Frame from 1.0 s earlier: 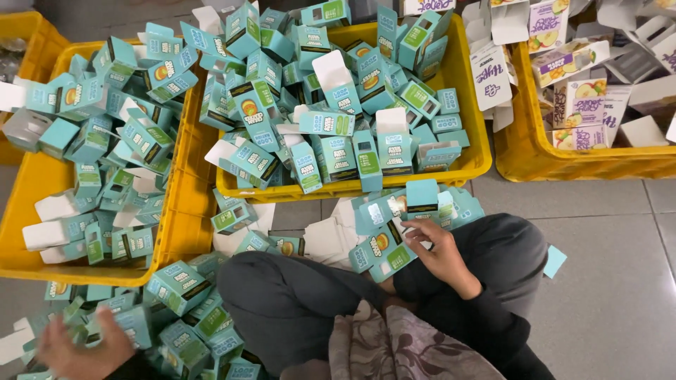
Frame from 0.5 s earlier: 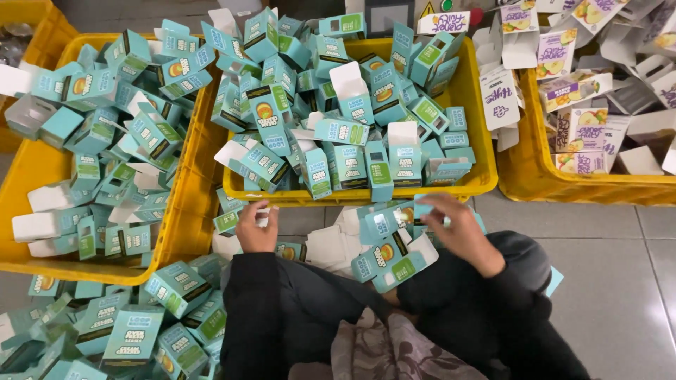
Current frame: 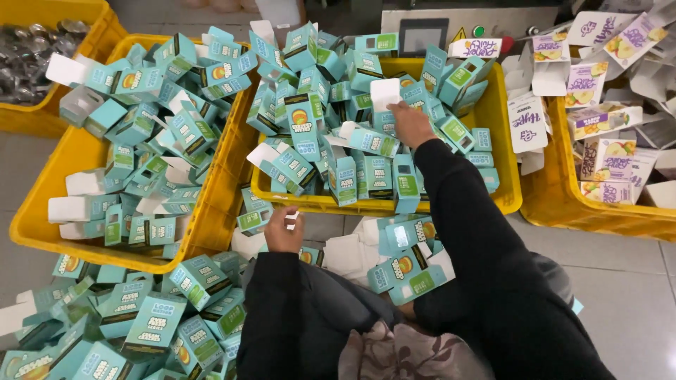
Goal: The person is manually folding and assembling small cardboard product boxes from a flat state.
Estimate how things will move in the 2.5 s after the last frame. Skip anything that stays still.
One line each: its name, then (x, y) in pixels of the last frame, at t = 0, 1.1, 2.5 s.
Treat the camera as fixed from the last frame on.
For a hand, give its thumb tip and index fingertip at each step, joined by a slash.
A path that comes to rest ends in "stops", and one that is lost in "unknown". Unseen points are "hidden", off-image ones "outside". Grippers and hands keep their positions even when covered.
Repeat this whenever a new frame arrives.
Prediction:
teal product box with open white flap: (389, 102) (364, 66) (285, 170)
left hand: (300, 216)/(296, 209) (306, 210)/(302, 206) (307, 197)/(265, 171)
right hand: (402, 121)/(390, 107) (348, 74)/(379, 54) (365, 277)/(355, 250)

